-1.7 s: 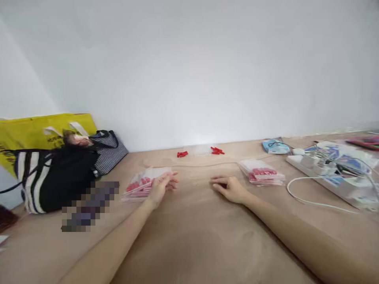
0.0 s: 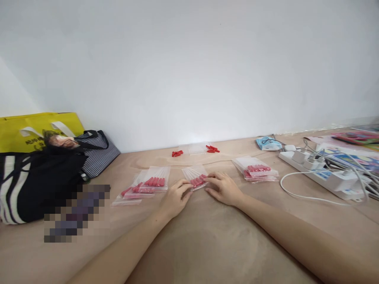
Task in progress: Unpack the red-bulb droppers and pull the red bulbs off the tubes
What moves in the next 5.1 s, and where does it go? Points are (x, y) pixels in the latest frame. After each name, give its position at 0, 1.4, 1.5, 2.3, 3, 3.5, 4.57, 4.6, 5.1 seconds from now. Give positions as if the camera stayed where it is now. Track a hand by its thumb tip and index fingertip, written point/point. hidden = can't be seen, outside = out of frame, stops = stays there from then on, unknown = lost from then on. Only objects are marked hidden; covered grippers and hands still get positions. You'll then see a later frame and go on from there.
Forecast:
clear zip bag: (195, 177) (196, 176) (195, 176) (196, 176) (193, 179) (195, 181) (197, 186) stops
left hand: (191, 192)/(196, 189) (195, 191)/(198, 189) (196, 189)/(198, 190) (196, 190)/(198, 192) (199, 197)/(199, 200) (194, 192)/(193, 178) (194, 192)/(194, 181) stops
right hand: (208, 189)/(203, 181) (200, 185)/(199, 191) (200, 185)/(200, 192) (199, 190)/(197, 193) (204, 177)/(204, 181) (212, 181)/(207, 184) (204, 193)/(204, 181) (204, 193)/(204, 181) (203, 193)/(203, 188)

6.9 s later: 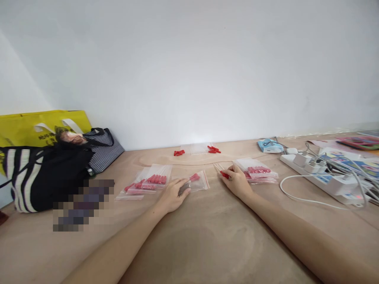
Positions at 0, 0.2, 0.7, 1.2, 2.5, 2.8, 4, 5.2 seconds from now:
clear zip bag: (195, 181) (195, 183) (195, 183) (196, 184) (195, 187) (195, 186) (194, 184) (157, 170)
bunch of red-bulb droppers: (192, 178) (192, 178) (192, 178) (192, 178) (201, 188) (209, 186) (219, 175) (219, 175)
left hand: (189, 189)/(190, 180) (189, 190)/(191, 181) (190, 191)/(191, 182) (191, 192)/(193, 182) (193, 196)/(194, 177) (192, 196)/(193, 177) (188, 195)/(188, 185) (151, 170)/(149, 167)
right hand: (223, 176)/(220, 174) (220, 179)/(219, 177) (220, 177)/(224, 179) (221, 177)/(222, 170) (203, 194)/(206, 191) (211, 191)/(208, 189) (225, 173)/(225, 169) (226, 173)/(229, 176)

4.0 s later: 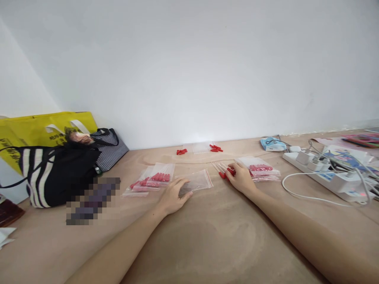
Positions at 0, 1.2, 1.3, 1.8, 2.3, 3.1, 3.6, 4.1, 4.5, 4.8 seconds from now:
clear zip bag: (197, 181) (161, 168) (144, 173) (128, 185) stops
clear zip bag: (163, 174) (163, 174) (163, 174) (165, 175) (172, 173) (193, 175) (192, 176) (192, 176) (191, 179) (191, 179)
left hand: (191, 192)/(191, 183) (155, 168)/(153, 165) (142, 170)/(142, 165) (161, 181)/(161, 180) (175, 181)/(174, 184) (194, 189)/(196, 190) (193, 186)/(195, 190) (193, 185)/(193, 190) (187, 179)/(188, 184) (186, 181)/(185, 186)
right hand: (228, 171)/(227, 168) (229, 171)/(231, 174) (227, 171)/(230, 173) (224, 174)/(226, 171) (221, 178)/(220, 177) (205, 186)/(203, 189) (199, 187)/(196, 189) (197, 187)/(198, 190) (195, 193)/(195, 195) (200, 191)/(198, 191)

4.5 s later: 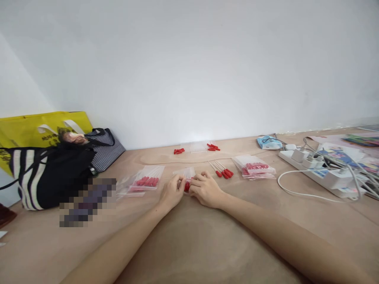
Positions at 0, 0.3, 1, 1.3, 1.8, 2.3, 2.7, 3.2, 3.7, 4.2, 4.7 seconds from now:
clear zip bag: (186, 178) (185, 179) (189, 184) (189, 188) (190, 189) (191, 188) (189, 188) (188, 185) (186, 180) (187, 190) (190, 185)
bunch of red-bulb droppers: hidden hidden hidden hidden (197, 187) (202, 180) (222, 170) (210, 168) (211, 170) stops
bunch of red-bulb droppers: hidden hidden hidden hidden hidden (191, 191) (191, 191) (188, 188) (185, 188) (181, 193) (182, 188)
left hand: (184, 179)/(185, 184) (182, 180)/(182, 186) (185, 188)/(185, 180) (185, 190)/(187, 182) (187, 191)/(189, 183) (186, 191)/(187, 183) (180, 188)/(188, 182) (187, 183)/(182, 177) (179, 193)/(192, 182) (170, 196)/(184, 188) (178, 188)/(181, 187)
right hand: (192, 192)/(192, 195) (196, 190)/(195, 191) (198, 185)/(195, 183) (195, 191)/(194, 186) (196, 191)/(196, 190) (202, 182)/(199, 182) (225, 172)/(222, 169) (215, 173)/(209, 172) (211, 179)/(210, 176) (200, 193)/(194, 185) (203, 195)/(199, 194)

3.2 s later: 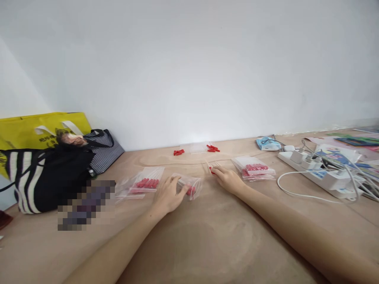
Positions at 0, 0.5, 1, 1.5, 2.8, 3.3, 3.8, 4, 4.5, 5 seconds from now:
clear zip bag: (188, 187) (187, 182) (188, 192) (190, 187) (207, 166) (218, 164) (222, 162) (219, 163) (175, 163) (109, 195)
bunch of red-bulb droppers: (189, 190) (186, 189) (182, 195) (182, 190) (172, 183) (189, 174) (199, 176) stops
left hand: (187, 184)/(182, 178) (180, 195)/(192, 184) (170, 197)/(184, 190) (178, 190)/(182, 188) (173, 183)/(174, 184) (190, 174)/(191, 177) (195, 171)/(198, 176) (192, 171)/(194, 176) (169, 170)/(164, 164) (145, 181)/(133, 173)
right hand: (215, 174)/(209, 173) (211, 180)/(210, 177) (200, 194)/(194, 187) (204, 196)/(199, 195) (221, 166)/(223, 169) (230, 161)/(230, 158) (232, 161)/(230, 156) (228, 162)/(227, 158) (203, 180)/(203, 168) (197, 180)/(193, 180)

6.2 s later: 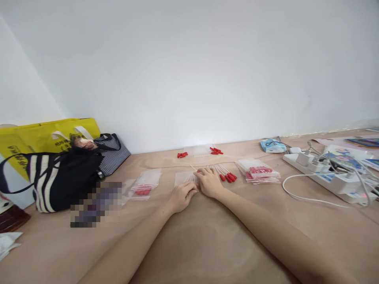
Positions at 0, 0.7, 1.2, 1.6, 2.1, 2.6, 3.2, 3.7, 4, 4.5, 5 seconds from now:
clear zip bag: (185, 181) (179, 180) (183, 180) (191, 181) (193, 182) (193, 182) (190, 182) (192, 184) (191, 187) (191, 195) (189, 200)
bunch of red-bulb droppers: (199, 174) (205, 174) (209, 177) stops
left hand: (195, 190)/(197, 193) (187, 190)/(188, 190) (189, 189)/(191, 193) (199, 193)/(201, 194) (195, 193)/(195, 196) (195, 193)/(194, 195) (197, 193)/(202, 193) (190, 187)/(191, 191) (187, 187)/(186, 193) (186, 198)/(190, 184) (186, 206)/(189, 193)
right hand: (200, 181)/(194, 175) (200, 182)/(201, 184) (207, 191)/(204, 189) (205, 191)/(203, 192) (206, 193)/(202, 192) (202, 190)/(203, 191) (202, 190)/(198, 194) (197, 195)/(197, 200) (203, 197)/(203, 197) (199, 197)/(199, 191) (196, 208)/(196, 196)

